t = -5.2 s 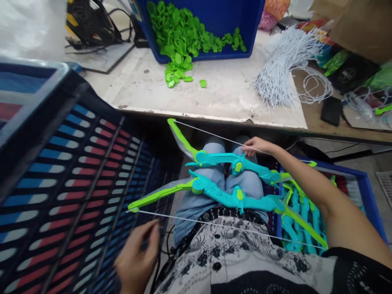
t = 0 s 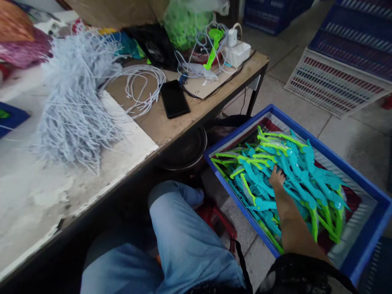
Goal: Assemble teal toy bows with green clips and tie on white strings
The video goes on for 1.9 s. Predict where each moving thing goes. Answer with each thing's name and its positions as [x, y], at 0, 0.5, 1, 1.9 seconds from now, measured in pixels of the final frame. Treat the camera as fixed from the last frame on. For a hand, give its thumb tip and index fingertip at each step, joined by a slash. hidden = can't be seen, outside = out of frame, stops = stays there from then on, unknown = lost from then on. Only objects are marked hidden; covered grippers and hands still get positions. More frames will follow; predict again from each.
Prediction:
pair of unstrung teal toy bows: [279, 181] [267, 200] outside outside
right hand: [271, 175]/[276, 166] [257, 200]/[260, 178] outside outside

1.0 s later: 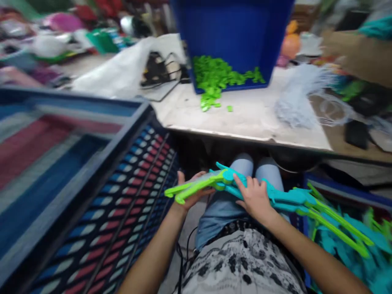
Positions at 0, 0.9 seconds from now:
pair of unstrung teal toy bows: [260, 193] [241, 169]
left hand: [183, 169]/[203, 173] [236, 173]/[234, 159]
right hand: [236, 192]/[232, 174] [234, 132]/[231, 131]

